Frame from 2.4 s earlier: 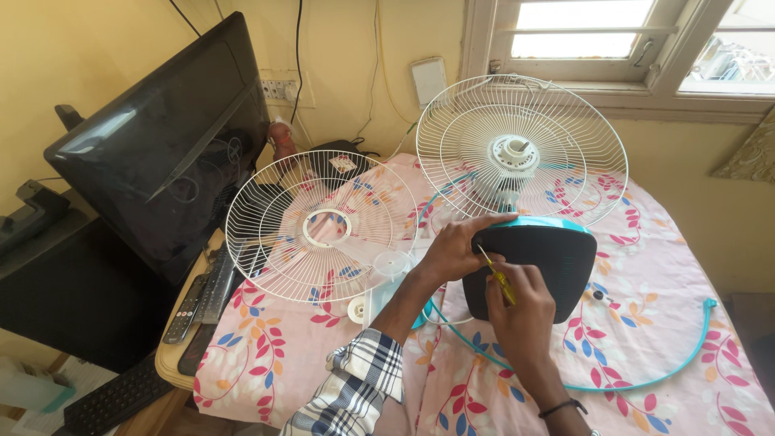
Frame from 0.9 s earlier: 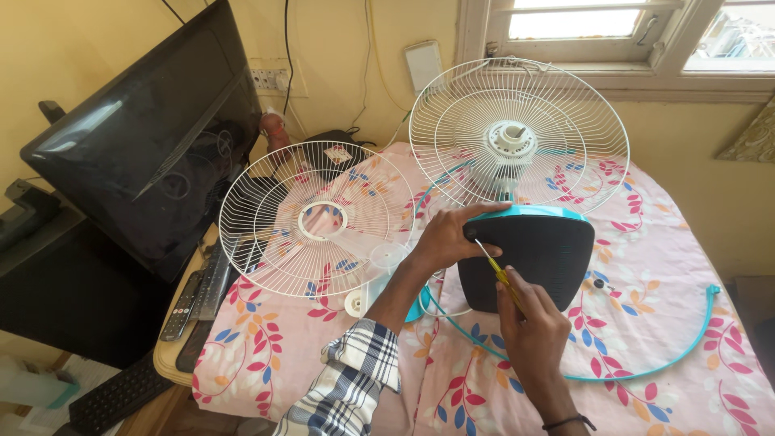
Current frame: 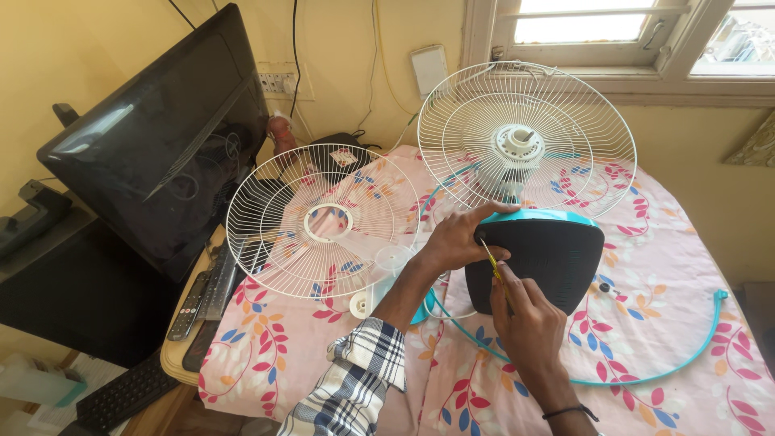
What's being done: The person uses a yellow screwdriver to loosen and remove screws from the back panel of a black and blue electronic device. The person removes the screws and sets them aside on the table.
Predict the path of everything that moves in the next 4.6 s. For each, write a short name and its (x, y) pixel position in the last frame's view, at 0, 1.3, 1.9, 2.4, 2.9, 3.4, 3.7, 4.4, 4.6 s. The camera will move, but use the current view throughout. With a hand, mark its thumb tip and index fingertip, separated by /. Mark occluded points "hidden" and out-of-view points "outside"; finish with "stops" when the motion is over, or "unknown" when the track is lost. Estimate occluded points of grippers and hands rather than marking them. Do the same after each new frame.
yellow screwdriver: (495, 269) (501, 267) (502, 263) (516, 291) (533, 295) (518, 300) (514, 301) (491, 257) (479, 251)
table fan with black and blue base: (536, 252) (542, 254) (545, 249) (544, 254) (515, 246) (512, 244) (516, 243) (524, 241) (523, 239)
left hand: (511, 260)/(516, 206) (519, 259)/(522, 207) (519, 257)/(523, 208) (518, 259)/(522, 206) (487, 249)/(497, 196) (487, 248)/(478, 196) (489, 246)/(481, 198) (496, 247)/(500, 198) (493, 248)/(500, 199)
right hand: (497, 282)/(501, 263) (501, 271)/(506, 272) (511, 266)/(509, 274) (526, 286)/(515, 285) (529, 306)/(533, 292) (518, 310)/(517, 296) (517, 311)/(522, 298) (495, 275)/(499, 253) (482, 270)/(485, 254)

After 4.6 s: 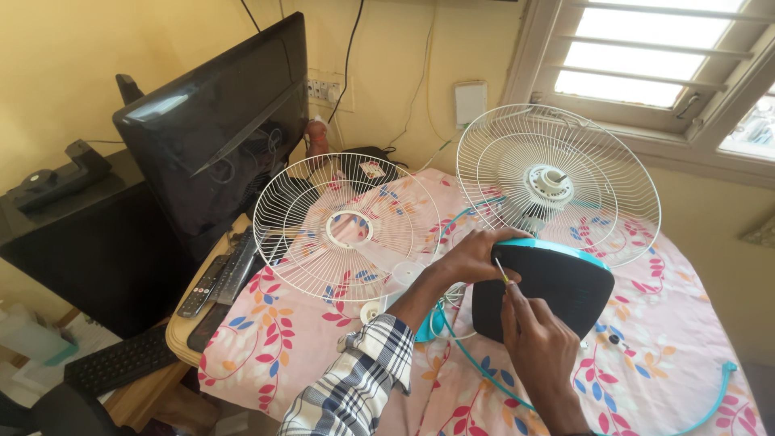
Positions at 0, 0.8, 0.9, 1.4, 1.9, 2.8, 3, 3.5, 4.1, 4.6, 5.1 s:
yellow screwdriver: (506, 281) (508, 281) (507, 281) (503, 274) (522, 292) (526, 284) (526, 291) (526, 296) (520, 288) (523, 298) (521, 283)
table fan with black and blue base: (547, 279) (546, 280) (546, 279) (546, 277) (538, 266) (569, 276) (558, 277) (563, 284) stops
left hand: (516, 282)/(529, 236) (520, 283)/(528, 239) (519, 284)/(528, 238) (520, 283)/(531, 236) (517, 280)/(534, 234) (525, 280)/(528, 237) (526, 283)/(527, 238) (530, 285)/(523, 233) stops
right hand: (506, 300)/(511, 285) (508, 303)/(511, 287) (508, 304)/(509, 289) (505, 300)/(509, 284) (510, 288)/(528, 284) (529, 281)/(535, 272) (542, 285)/(533, 286) (526, 305)/(527, 292) (522, 296)/(523, 289) (541, 300)/(529, 300) (520, 300)/(528, 281)

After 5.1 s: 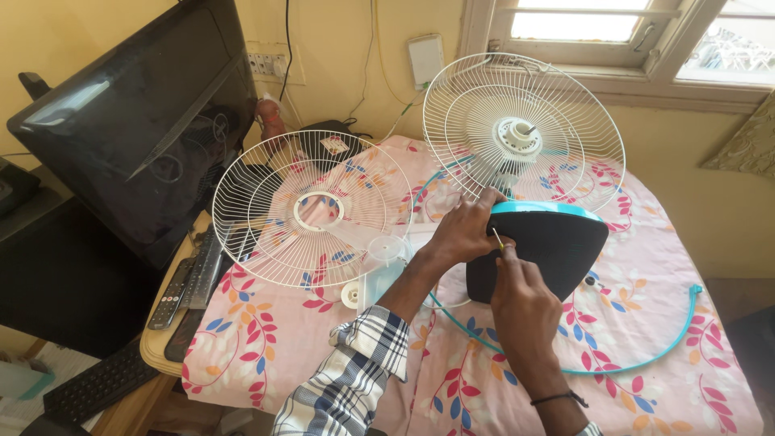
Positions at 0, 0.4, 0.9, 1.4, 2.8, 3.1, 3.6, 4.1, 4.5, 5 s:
yellow screwdriver: (500, 246) (500, 249) (505, 258) (503, 249) (527, 315) (527, 313) (531, 308) (516, 312) (586, 315) (590, 306)
table fan with black and blue base: (542, 242) (543, 241) (545, 243) (544, 242) (544, 245) (545, 244) (542, 246) (542, 246) (534, 244) (523, 246)
left hand: (513, 246)/(501, 201) (511, 247)/(500, 201) (514, 249)/(501, 202) (515, 246)/(501, 202) (516, 251)/(502, 198) (519, 253)/(501, 199) (517, 252)/(484, 199) (478, 259)/(458, 223) (492, 286)/(453, 243) (492, 279)/(478, 246)
right hand: (502, 263)/(507, 243) (506, 255)/(493, 248) (502, 261)/(507, 258) (510, 253)/(504, 262) (532, 305)/(523, 303) (528, 310)/(521, 303) (526, 320)/(528, 303) (522, 323)/(524, 308) (581, 323)/(589, 314) (580, 311)/(599, 299)

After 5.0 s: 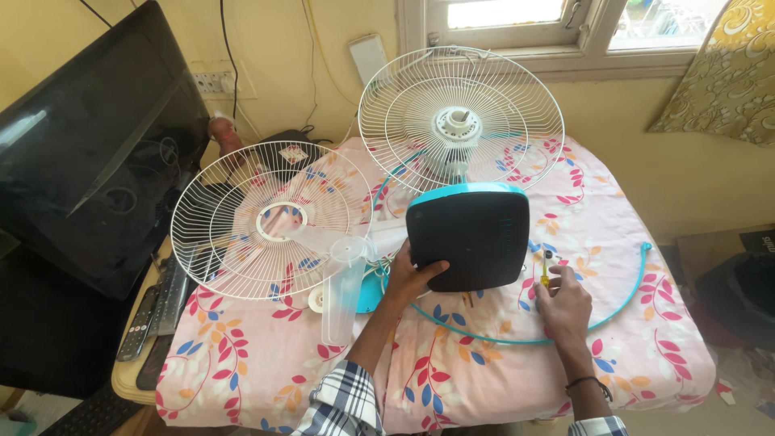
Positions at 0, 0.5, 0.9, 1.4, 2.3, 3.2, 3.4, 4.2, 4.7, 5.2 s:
yellow screwdriver: (545, 279) (537, 292) stops
small black rubber foot: (549, 254) (549, 254) (549, 254) (554, 256) (567, 258) (452, 256) (447, 252) (449, 260) (454, 261) (457, 263)
small metal screw: hidden hidden (574, 253) (569, 254) (558, 254) (491, 267) (475, 270) (454, 263) hidden hidden
left hand: (447, 265)/(433, 235) (444, 265)/(427, 237) (438, 269)/(413, 232) (418, 295)/(402, 273) (472, 279)/(470, 264) (452, 266)/(448, 254) (447, 262)/(444, 249) (448, 265)/(445, 252) (452, 267)/(451, 255) (450, 268)/(453, 260)
right hand: (537, 284)/(553, 270) (567, 260)/(570, 248) (566, 249)/(566, 247) (544, 253)/(541, 249) (567, 254)/(564, 252) (468, 268)/(462, 266) (478, 272)/(476, 269) (459, 270)/(458, 264) (455, 268)/(461, 264) (459, 268)/(463, 260)

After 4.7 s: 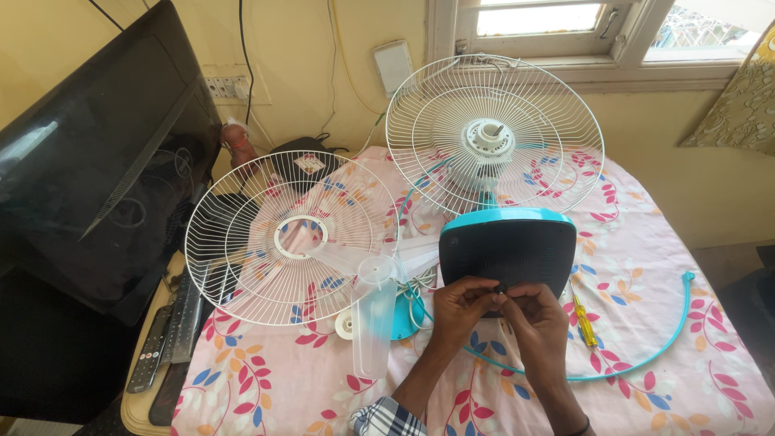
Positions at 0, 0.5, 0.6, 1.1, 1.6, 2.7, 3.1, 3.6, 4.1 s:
table fan with black and blue base: (507, 252) (507, 252) (507, 252) (507, 252) (507, 252) (506, 253) (516, 241) (526, 237) (514, 222)
small black rubber foot: (500, 289) (504, 293) (502, 295) (497, 308) (499, 309) (494, 300) (499, 291) stops
left hand: (496, 295)/(495, 282) (495, 298)/(499, 288) (493, 297)/(497, 290) (493, 298)/(494, 300) (497, 301)/(495, 303) (476, 309)/(468, 270) (481, 292)/(477, 258) (483, 285)/(477, 248) (481, 274)/(480, 253)
right hand: (502, 298)/(509, 294) (507, 298)/(511, 289) (507, 301)/(510, 293) (507, 313)/(508, 300) (511, 314)/(510, 303) (497, 306)/(499, 297) (501, 295)/(502, 287) stops

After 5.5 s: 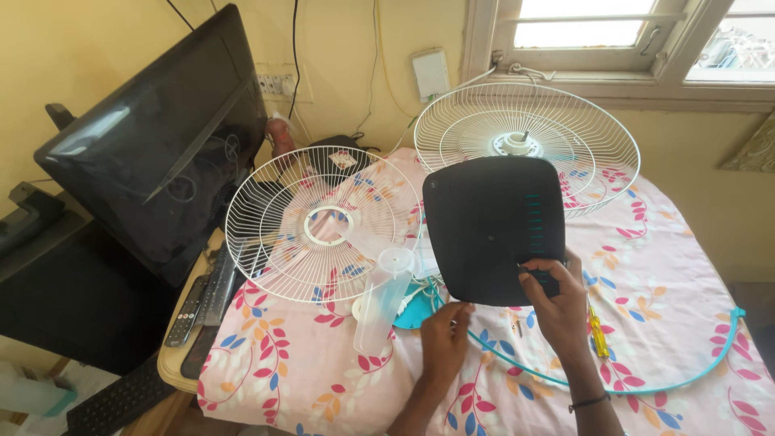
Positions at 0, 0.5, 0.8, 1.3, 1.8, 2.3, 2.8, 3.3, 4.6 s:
table fan with black and blue base: (494, 224) (497, 223) (491, 222) (505, 218) (505, 220) (509, 221) (508, 225) (512, 226) (501, 224)
small black rubber foot: (523, 269) (525, 267) (520, 261) (532, 263) (535, 265) (539, 266) (542, 269) (542, 272) (485, 315)
small metal screw: (519, 265) (522, 264) (517, 258) (529, 259) (533, 261) (536, 261) (538, 264) (538, 267) hidden
left hand: (467, 311)/(471, 309) (499, 313)/(506, 313) (508, 312)/(515, 307) (501, 309)/(496, 291) (512, 315)/(484, 280) (474, 261)/(476, 240) (481, 264)/(484, 247) (485, 263)/(482, 248) (466, 260)/(472, 260)
right hand: (523, 276)/(528, 267) (527, 272)/(531, 263) (523, 267)/(526, 259) (533, 267)/(538, 261) (536, 269)/(539, 263) (542, 271)/(543, 265) (541, 276)/(543, 268) (541, 279)/(544, 269) (486, 323)/(490, 316)

